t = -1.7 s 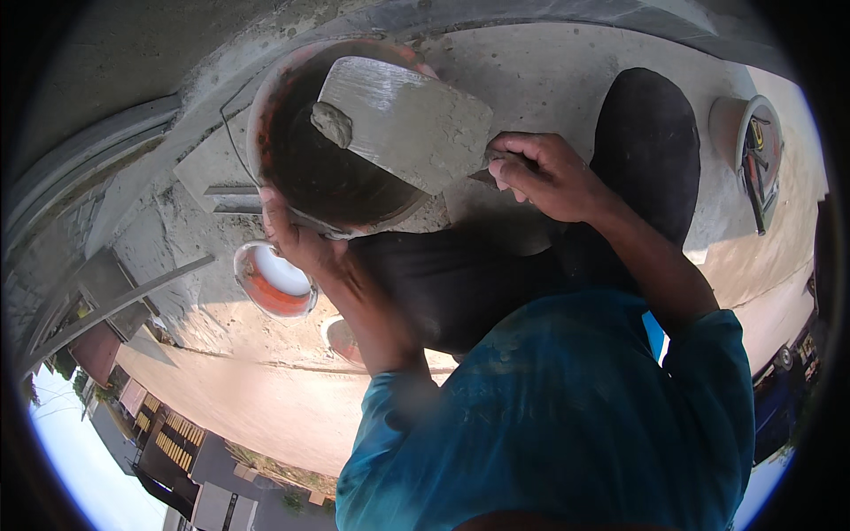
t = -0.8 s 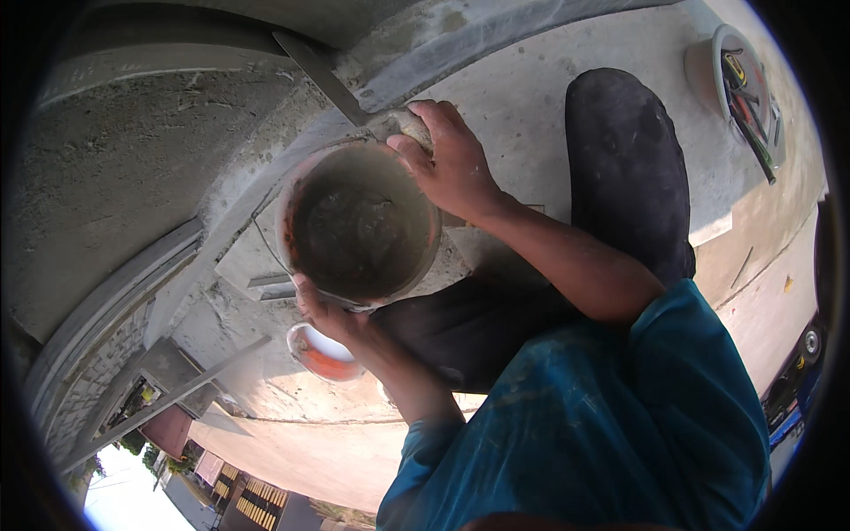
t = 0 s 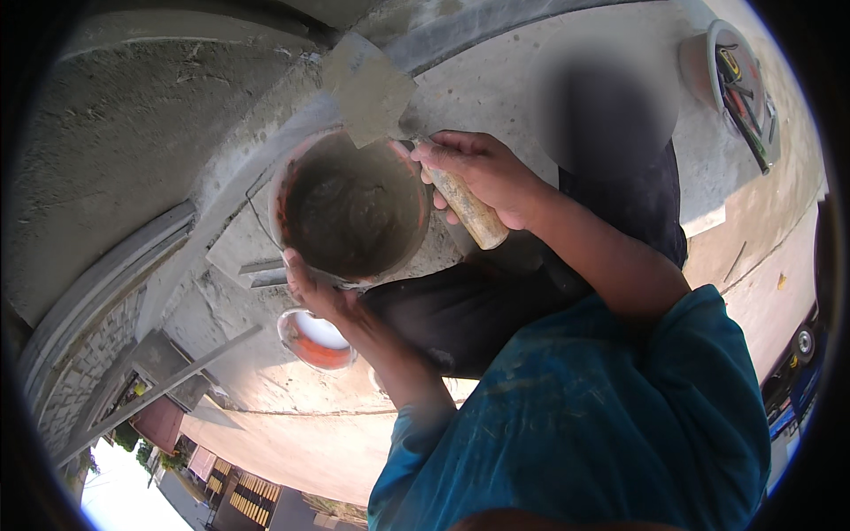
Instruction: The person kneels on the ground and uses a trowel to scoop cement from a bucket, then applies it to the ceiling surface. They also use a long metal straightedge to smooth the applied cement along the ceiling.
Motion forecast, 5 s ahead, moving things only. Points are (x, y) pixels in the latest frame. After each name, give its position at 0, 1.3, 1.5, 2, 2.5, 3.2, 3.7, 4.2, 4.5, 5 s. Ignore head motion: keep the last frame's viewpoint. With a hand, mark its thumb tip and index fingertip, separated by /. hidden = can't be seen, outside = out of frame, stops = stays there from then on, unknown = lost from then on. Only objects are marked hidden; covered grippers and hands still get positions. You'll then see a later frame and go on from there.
cement bucket: (351, 208) (336, 213) (335, 215) (343, 214) (346, 211) (346, 208) (348, 207) (350, 208) (350, 207) (351, 216)
wooden-handled trowel: (381, 109) (339, 112) (338, 112) (402, 112) (381, 92) (346, 77) (354, 78) (341, 76) (325, 70) (296, 66)
right hand: (418, 149)/(416, 166) (351, 164)/(347, 178) (357, 161)/(351, 174) (428, 168)/(420, 167) (429, 138)/(446, 106) (381, 122)/(408, 89) (397, 115)/(411, 79) (389, 120)/(403, 97) (372, 126)/(390, 76) (355, 119)/(375, 79)

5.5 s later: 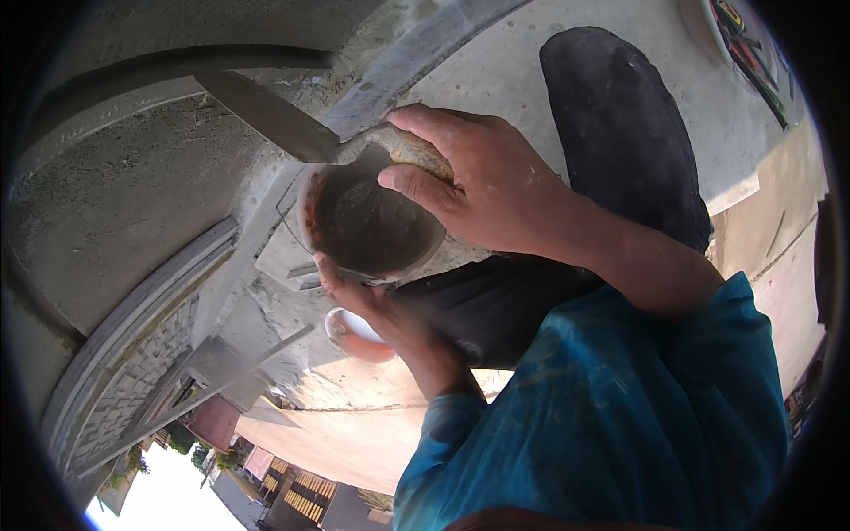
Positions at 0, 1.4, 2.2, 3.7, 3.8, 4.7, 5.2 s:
cement bucket: (372, 219) (376, 210) (381, 216) (422, 407) (412, 408) hidden hidden
wooden-handled trowel: (303, 137) (307, 99) (308, 104) (60, 297) (69, 341) hidden hidden
left hand: (316, 256)/(327, 234) (316, 255)/(327, 234) (340, 253)/(337, 244) (403, 449)/(378, 422) (394, 457)/(368, 429) unknown
right hand: (387, 181)/(401, 120) (373, 127)/(382, 88) (357, 144)/(385, 105) (155, 478)/(125, 359) (187, 529)/(142, 429) unknown

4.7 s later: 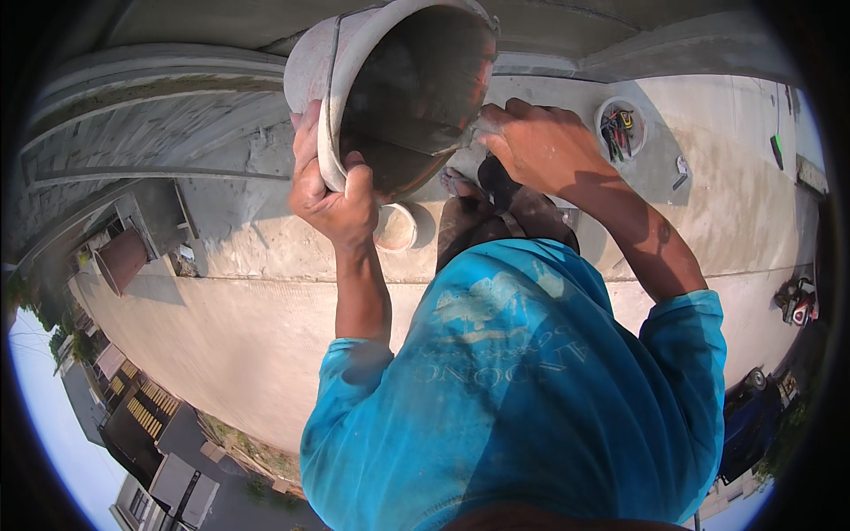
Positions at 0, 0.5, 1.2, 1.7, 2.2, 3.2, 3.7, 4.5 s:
cement bucket: (396, 96) (403, 58) (346, 97) (344, 99) (351, 92) (379, 69) (383, 61) (394, 48)
wooden-handled trowel: (425, 138) (435, 133) outside outside outside outside outside outside
left hand: (353, 163)/(351, 131) (347, 105)/(333, 91) (274, 120)/(281, 107) (275, 121)/(281, 108) (282, 111)/(290, 100) (312, 82)/(321, 70) (319, 71)/(326, 60) (325, 58)/(334, 47)
right hand: (496, 138)/(495, 115) (487, 145)/(478, 163) outside outside outside outside outside outside

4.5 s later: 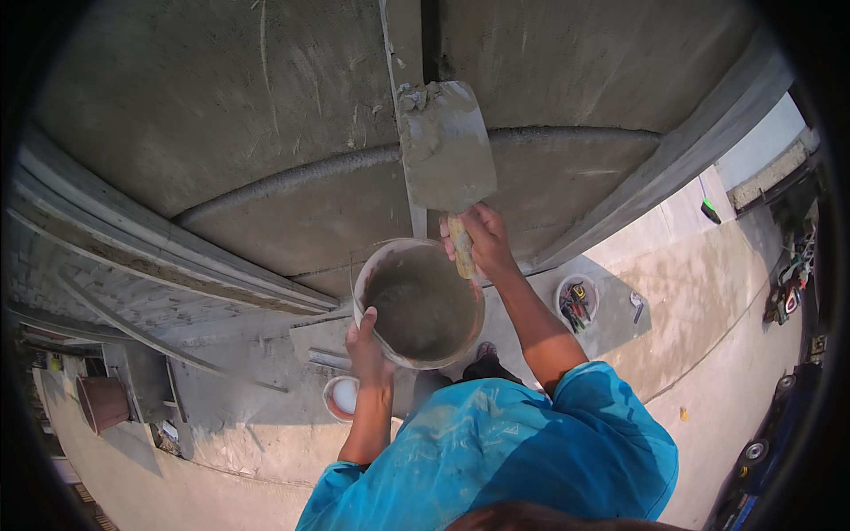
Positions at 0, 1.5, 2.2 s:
wooden-handled trowel: (450, 170) (471, 81) outside
right hand: (461, 206)/(445, 212) (496, 129)/(467, 135) outside/(447, 9)

